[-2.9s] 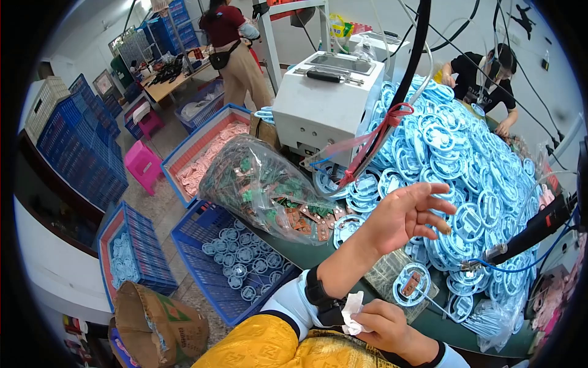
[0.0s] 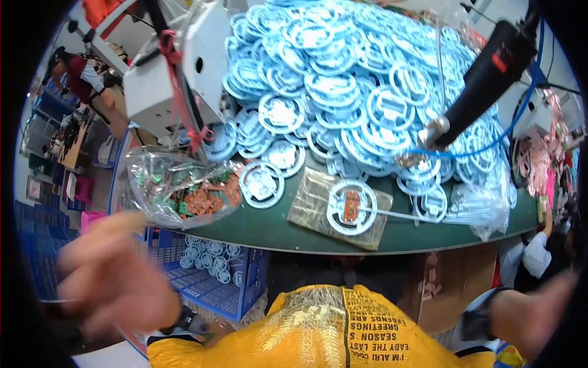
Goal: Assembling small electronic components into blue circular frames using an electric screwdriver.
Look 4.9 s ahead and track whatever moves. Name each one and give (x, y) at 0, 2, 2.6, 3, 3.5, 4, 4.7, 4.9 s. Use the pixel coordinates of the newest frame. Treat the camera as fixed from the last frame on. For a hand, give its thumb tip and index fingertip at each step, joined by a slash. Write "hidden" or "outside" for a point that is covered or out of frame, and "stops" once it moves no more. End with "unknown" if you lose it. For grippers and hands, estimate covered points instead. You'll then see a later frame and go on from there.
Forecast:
blue circular frame with circuit board and rod: (352, 207) (342, 221) (339, 225) (339, 218) (337, 215) (337, 214) (339, 216) (342, 213)
blue circular cover: (262, 184) (360, 218) (416, 220) (343, 216) (343, 215) (342, 213) (344, 214) (346, 208)
left hand: (115, 300)/(85, 252) (334, 217)/(342, 214) (322, 229)/(329, 220) (328, 217)/(337, 203) (328, 213)/(340, 199) (327, 213)/(340, 200) (333, 214)/(337, 203) (332, 211)/(334, 203)
right hand: (539, 264)/(545, 239) (357, 249)/(372, 192) (399, 264)/(434, 187) (345, 249)/(348, 193) unknown

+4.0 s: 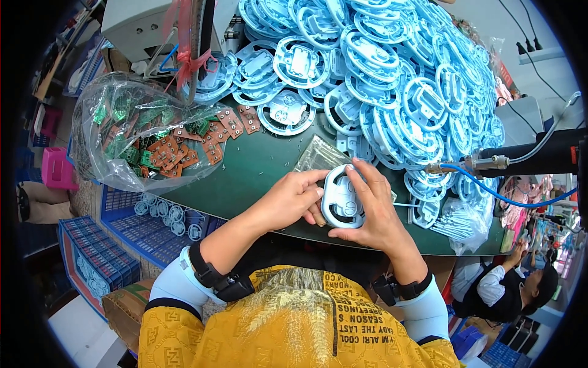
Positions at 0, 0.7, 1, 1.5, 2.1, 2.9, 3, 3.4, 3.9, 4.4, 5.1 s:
blue circular frame with circuit board and rod: (340, 198) (342, 200) (349, 200) (355, 220) (348, 214) (351, 208) (349, 208) (350, 204) (354, 211) (364, 213) (363, 212)
black electric screwdriver: (542, 155) (542, 155) (542, 155) (551, 154) (560, 174) (555, 157) (550, 150) (526, 128) (567, 188) (547, 192) (562, 236)
left hand: (321, 190)/(336, 176) (328, 193)/(332, 179) (327, 189)/(328, 178) (316, 196)/(330, 191) (331, 218)/(344, 186) (330, 220)/(340, 176) (328, 222)/(338, 177) (326, 220)/(338, 171) (326, 220)/(340, 169) (334, 225)/(352, 181) (343, 191)/(345, 176)
right hand: (335, 234)/(349, 167) (323, 224)/(344, 169) (338, 221)/(367, 170) (544, 160)/(539, 124) (534, 146)/(540, 110) (535, 131)/(528, 89) (524, 125)/(518, 83) (490, 88)/(491, 81) (563, 146)/(550, 121) (524, 164)/(535, 133) unknown

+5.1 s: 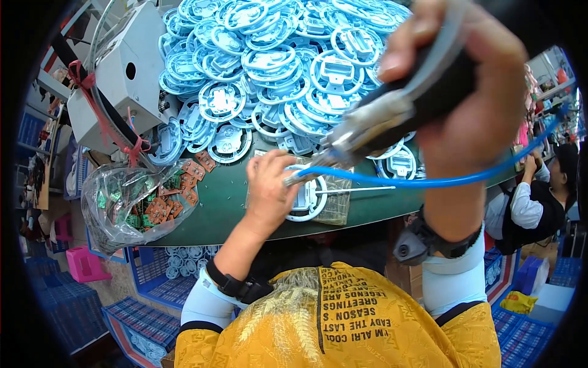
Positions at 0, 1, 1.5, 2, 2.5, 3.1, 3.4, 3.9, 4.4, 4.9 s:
black electric screwdriver: (446, 74) (379, 60) (382, 47) (394, 76) (374, 64) (272, 66) (258, 67) (375, 104) (357, 93) (387, 80)
left hand: (302, 184)/(295, 171) (314, 217)/(309, 185) (313, 215)/(307, 174) (318, 208)/(311, 157) (313, 205)/(304, 160) (307, 212)/(278, 165) (308, 211)/(286, 171) (307, 207)/(276, 161) (311, 211)/(294, 167) (307, 210)/(290, 166)
right hand: outside (332, 49)/(331, 50) (334, 30)/(330, 40) (364, 73)/(372, 36) (299, 90)/(317, 28) (204, 93)/(228, 41) (205, 101)/(218, 63) (284, 7)/outside (282, 137)/(296, 69) (293, 118)/(315, 38)

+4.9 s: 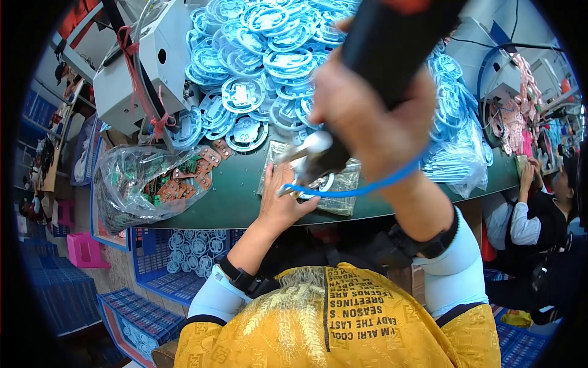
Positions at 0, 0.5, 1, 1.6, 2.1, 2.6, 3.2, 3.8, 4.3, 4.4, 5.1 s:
blue circular frame with circuit board and rod: (311, 178) (306, 167) (306, 169) (305, 180) (269, 185) (268, 183) (303, 177) stops
black electric screwdriver: (386, 60) (419, 55) (416, 59) (440, 55) (418, 47) (421, 44) (401, 28) (418, 24) (393, 34) (388, 35) (426, 32)
left hand: (315, 203)/(302, 158) (326, 195)/(335, 177) (326, 195)/(336, 179) (306, 199)/(306, 161) (260, 204)/(266, 176) (261, 202)/(261, 176) (300, 194)/(311, 170) (292, 167)/(292, 157) (304, 176)/(309, 162) (303, 175)/(309, 162) (294, 165)/(298, 148)
right hand: (318, 81)/(334, 31) (376, 49)/(393, 32) (372, 67)/(386, 44) (404, 48)/(419, 39) (392, 70)/(407, 56) (395, 82)/(408, 64) (346, 56)/(362, 39) (376, 26)/outside (333, 70)/(342, 34) (327, 71)/(338, 37) (375, 38)/(388, 8)

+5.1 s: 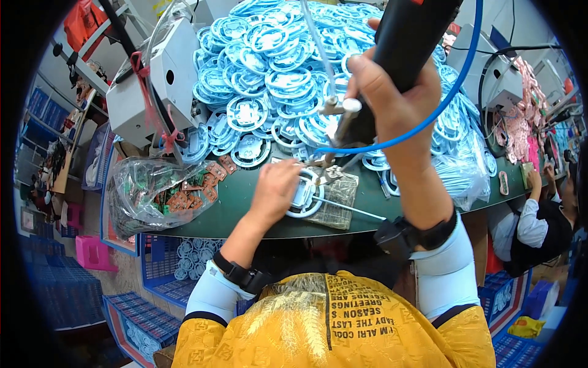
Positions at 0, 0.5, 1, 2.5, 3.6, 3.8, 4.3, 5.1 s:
blue circular frame with circuit board and rod: (301, 193) (291, 194) (275, 191) (184, 293) hidden hidden hidden hidden
blue circular frame: (246, 113) (246, 113) (246, 113) (246, 113) (322, 186) stops
small brown circuit board: hidden hidden hidden hidden hidden hidden (208, 197) (285, 199)
left hand: (295, 180)/(298, 164) (295, 209)/(285, 180) (276, 209)/(263, 180) (187, 284)/(181, 280) (213, 201)/(213, 193) (209, 197)/(208, 194) (208, 198)/(206, 192) (282, 202)/(284, 195)
right hand: (352, 62)/(366, 30) (365, 74)/(382, 46) (380, 87)/(403, 68) (293, 182)/(300, 180) (341, 207)/(330, 193) (339, 209)/(329, 195) (343, 212)/(335, 199) (341, 214)/(333, 203)

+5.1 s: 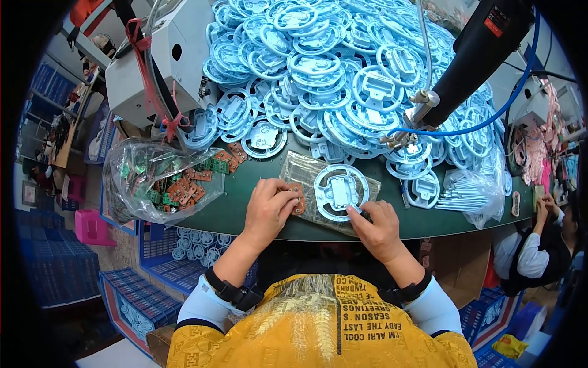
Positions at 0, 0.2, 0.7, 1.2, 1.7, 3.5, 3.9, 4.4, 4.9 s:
small brown circuit board: (297, 198) (302, 195) (334, 196) (334, 196) (330, 195) (333, 197) stops
left hand: (293, 201)/(295, 194) (299, 199)/(301, 190) (331, 201)/(337, 193) (329, 200)/(335, 192) (325, 222)/(328, 193) (336, 225)/(331, 194) stops
right hand: (355, 220)/(349, 209) (347, 225)/(343, 210) (355, 223)/(348, 210) (378, 222)/(376, 211) (447, 210)/(448, 208) (369, 210)/(370, 205) (366, 206)/(366, 200) stops

